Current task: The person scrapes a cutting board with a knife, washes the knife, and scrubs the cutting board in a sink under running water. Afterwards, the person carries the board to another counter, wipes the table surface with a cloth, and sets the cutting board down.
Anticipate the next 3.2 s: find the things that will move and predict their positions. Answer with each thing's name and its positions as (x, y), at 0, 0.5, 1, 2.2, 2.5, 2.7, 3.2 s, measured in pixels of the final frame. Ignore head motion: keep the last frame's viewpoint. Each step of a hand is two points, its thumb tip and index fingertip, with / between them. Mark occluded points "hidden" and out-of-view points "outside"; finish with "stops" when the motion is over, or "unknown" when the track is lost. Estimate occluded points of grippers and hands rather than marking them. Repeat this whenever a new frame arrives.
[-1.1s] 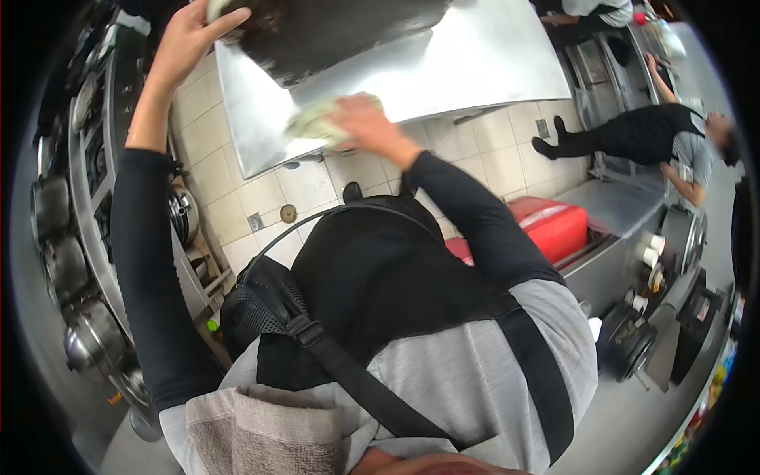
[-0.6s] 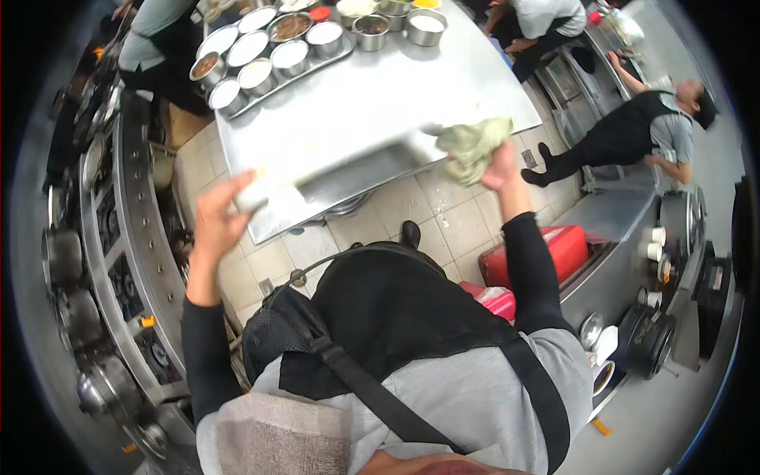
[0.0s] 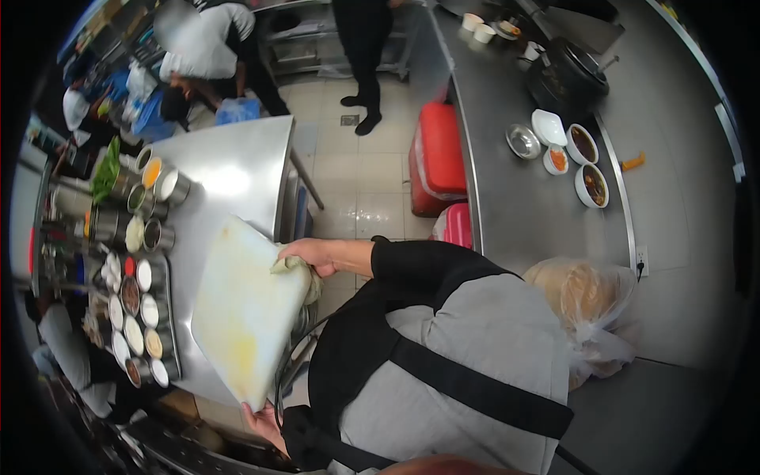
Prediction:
white cutting board: (247, 311) (373, 104) (463, 63) (497, 81) stops
pale green cloth: (299, 273) (445, 163) (468, 117) (520, 153) (552, 223) (571, 234) (507, 233)
small empty steel bowl: (522, 141) (522, 141) (522, 141) (522, 141) (528, 142) (524, 128) (532, 109)
left hand: (239, 406)/(241, 389) (261, 146)/(270, 139) (417, 21)/(417, 26) (490, 70)/(498, 74) (505, 129)/(516, 134) (503, 122)/(510, 124) (505, 136)/(517, 141)
right hand: (278, 257)/(272, 270) (439, 149)/(422, 149) (481, 107)/(470, 101) (510, 144)/(528, 159) (545, 216)/(555, 220) (561, 223)/(567, 231) (500, 228)/(509, 230)

